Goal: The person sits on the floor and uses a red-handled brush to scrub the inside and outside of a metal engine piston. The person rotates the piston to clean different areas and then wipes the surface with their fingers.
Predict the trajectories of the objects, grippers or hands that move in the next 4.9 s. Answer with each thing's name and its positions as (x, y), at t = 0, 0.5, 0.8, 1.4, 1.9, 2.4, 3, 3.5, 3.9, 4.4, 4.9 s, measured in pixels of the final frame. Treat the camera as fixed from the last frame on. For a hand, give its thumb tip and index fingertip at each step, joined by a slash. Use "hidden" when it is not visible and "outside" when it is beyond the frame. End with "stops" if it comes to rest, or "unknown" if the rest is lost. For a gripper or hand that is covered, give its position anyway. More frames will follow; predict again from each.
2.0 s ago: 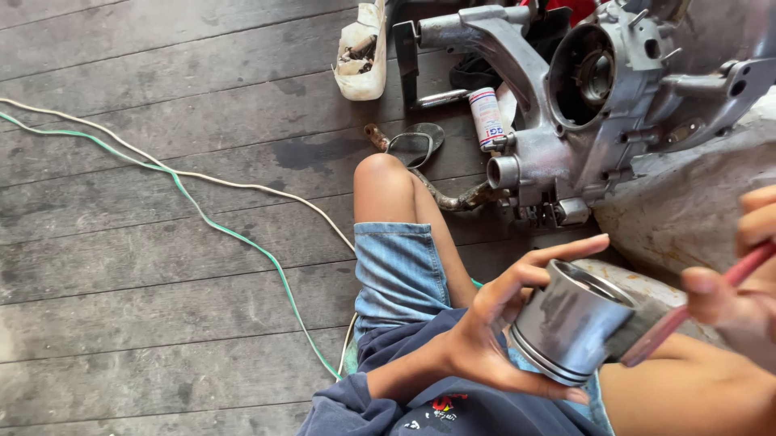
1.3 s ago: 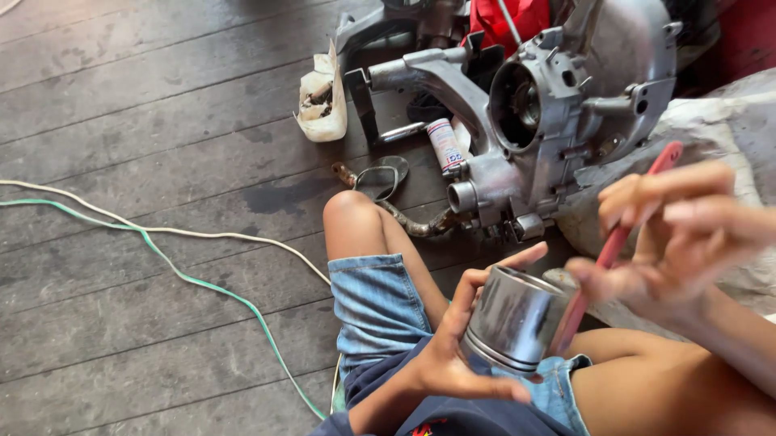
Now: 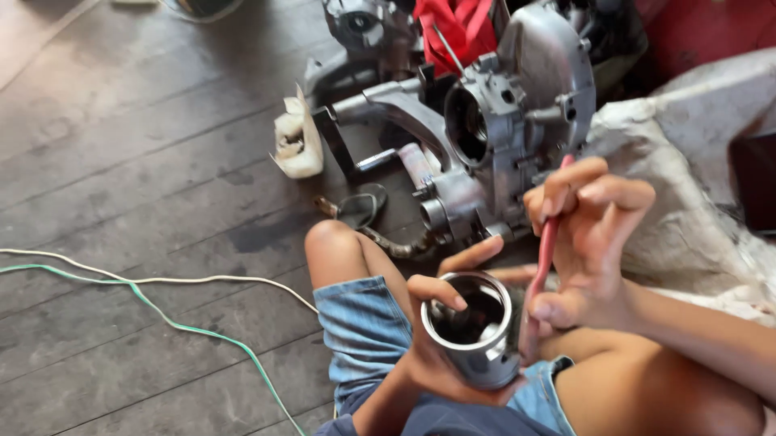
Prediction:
silver metal piston: (473, 327) (474, 315) (495, 327) (490, 339) (484, 326) (495, 382) (476, 391) (457, 370) (469, 380) (459, 387) (465, 374)
red-handled brush: (544, 257) (540, 290) (567, 286) (553, 287) (554, 272) (613, 310) (618, 345) (616, 371) (564, 350) (579, 341) (580, 344)
left hand: (516, 379)/(459, 306) (502, 399)/(460, 297) (512, 399)/(479, 315) (534, 391)/(469, 334) (521, 375)/(467, 327) (515, 379)/(504, 365) (511, 401)/(478, 402) (471, 369)/(470, 353) (468, 391)/(462, 386) (449, 407)/(454, 384) (472, 411)/(464, 363)
right hand: (533, 301)/(592, 203) (544, 347)/(615, 247) (561, 350)/(657, 268) (562, 319)/(610, 212) (548, 325)/(631, 237) (567, 409)/(700, 356) (553, 417)/(683, 385) outside/(684, 390) outside/(690, 369) outside/(675, 346) outside/(674, 349)

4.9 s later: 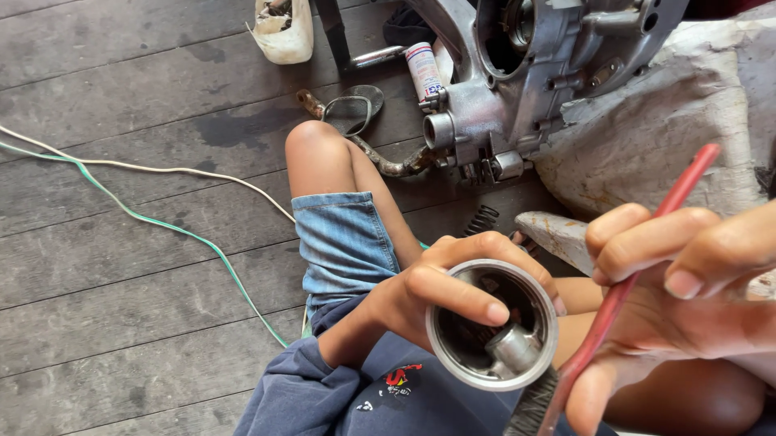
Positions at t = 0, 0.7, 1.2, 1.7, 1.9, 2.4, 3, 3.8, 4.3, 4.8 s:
silver metal piston: (491, 325) (529, 307) (526, 286) (510, 302) (489, 307) (475, 302) (490, 313) (488, 342) (488, 405) (471, 429)
red-handled brush: (615, 299) (630, 288) (620, 250) (614, 255) (596, 256) (598, 240) (640, 261) (646, 294) (664, 351) (634, 364)
left hand: (490, 366)/(496, 314) (530, 390)/(535, 284) (538, 365)/(524, 256) (529, 375)/(507, 290) (516, 380)/(485, 294) (491, 363)/(477, 299) (506, 314)/(496, 310) (489, 344)/(491, 354) (504, 414)/(497, 424) outside
right hand: (567, 425)/outside (583, 408)/outside (593, 358)/(747, 199) (592, 372)/(734, 209) (568, 369)/(720, 218) (545, 337)/(725, 209) (542, 352)/outside (574, 340)/(668, 329) (593, 387)/(728, 367) outside/(688, 399)

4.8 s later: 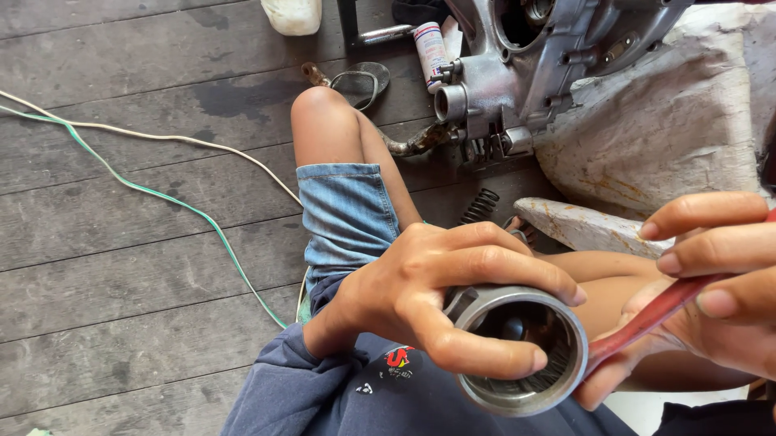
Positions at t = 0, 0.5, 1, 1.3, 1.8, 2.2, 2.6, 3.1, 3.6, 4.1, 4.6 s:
silver metal piston: (518, 350) (498, 324) (479, 290) (491, 273) (490, 229) (511, 213) (518, 210) (526, 195) (527, 183) (518, 183) (504, 185)
red-handled brush: (664, 304) (651, 259) (621, 200) (611, 187) (612, 172) (618, 189) (621, 188) (634, 153) (633, 180) (617, 203) (613, 187)
left hand: (533, 363)/(530, 363) (511, 321)/(502, 332) (501, 271)/(457, 292) (520, 324)/(492, 269) (543, 283)/(484, 205) (508, 279)/(511, 194) (515, 263)/(525, 192) (496, 276)/(520, 150) (547, 266)/(495, 128) (532, 260)/(492, 128) (527, 258)/(475, 126)
right hand: (576, 399)/(725, 326) (598, 338)/(711, 267) (560, 298)/(646, 321) (557, 291)/(595, 256) (549, 284)/(583, 222) (577, 233)/(562, 215) (566, 233)/(539, 218) (581, 223)/(569, 170) (570, 257)/(581, 187) (561, 267)/(575, 190) (584, 227)/(623, 127)

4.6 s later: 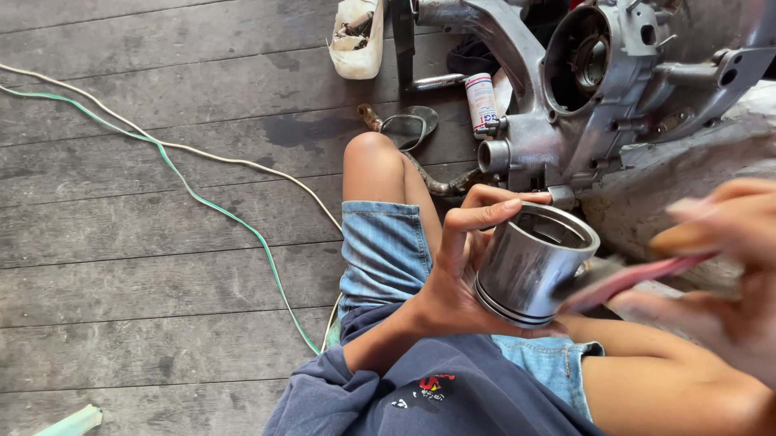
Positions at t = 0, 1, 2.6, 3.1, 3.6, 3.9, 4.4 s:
silver metal piston: (533, 265) (464, 137) (499, 165) (567, 249) (583, 265) (552, 266) (570, 280)
red-handled brush: (655, 269) (606, 188) (603, 229) (624, 266) (648, 311) (660, 260) (716, 259)
left hand: (552, 337)/(509, 210) (462, 214)/(431, 89) (500, 232)/(473, 110) (568, 336)/(568, 177) (604, 346)/(573, 201) (565, 364)/(559, 187) (575, 379)/(580, 198)
right hand: (621, 303)/(667, 211) (594, 216)/(569, 215) (614, 241)/(598, 191) unknown

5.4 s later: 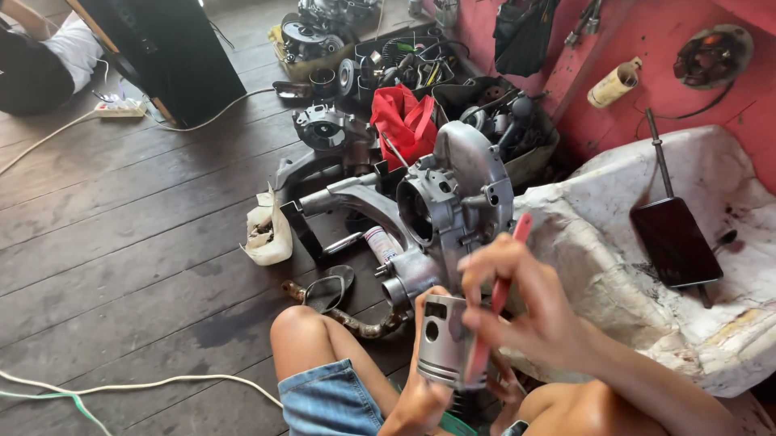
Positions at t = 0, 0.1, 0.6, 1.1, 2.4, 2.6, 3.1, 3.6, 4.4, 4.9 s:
silver metal piston: (451, 342) (457, 342) (477, 344) (459, 346) (450, 378) (440, 360) (437, 355) (451, 367) (425, 349) (431, 348)
red-handled brush: (496, 300) (502, 280) (521, 283) (522, 289) (529, 313) (493, 316) (487, 316) (536, 291) (472, 277) (495, 298)
left hand: (441, 387)/(453, 298) (447, 386)/(449, 301) (512, 395)/(462, 304) (504, 402)/(446, 312) (472, 427)/(440, 333) (471, 412)/(430, 326) (464, 401)/(424, 319) (477, 408)/(441, 323) (463, 401)/(414, 314) (460, 393)/(412, 309)
right hand: (469, 314)/(471, 270) (466, 293)/(477, 246) (478, 294)/(502, 236) (475, 301)/(486, 251) (481, 342)/(510, 304) (457, 342)/(469, 296) (451, 339)/(464, 296) (494, 303)/(532, 284) (460, 265)/(477, 243) (484, 270)/(508, 281)

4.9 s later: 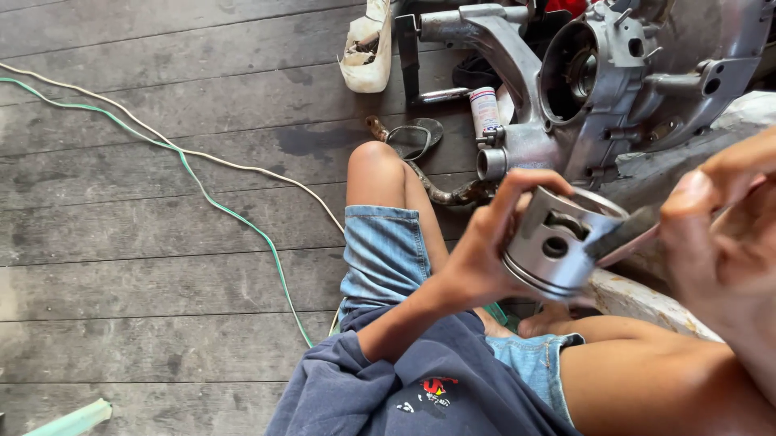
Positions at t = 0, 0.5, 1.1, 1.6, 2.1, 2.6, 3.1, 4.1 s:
silver metal piston: (560, 242) (584, 262) (576, 270) (564, 256) (540, 253) (547, 260) (585, 271) (550, 278)
red-handled brush: (679, 218) (752, 219) (750, 240) (731, 239) (715, 195) (648, 217) (674, 211) (704, 235)
left hand: (576, 301)/(555, 190) (592, 294)/(581, 207) (588, 311)/(582, 214) (596, 318)/(564, 213) (546, 316)/(562, 208) (545, 325)/(579, 219) (589, 340)/(616, 241) (561, 351)/(565, 242)
right hand: (686, 177)/(720, 205) (714, 203)/outside (629, 262)/outside (644, 228)/(765, 254) (606, 227)/(696, 252) (555, 263)/(604, 270) (570, 253)/(625, 236) (605, 237)/(702, 283)

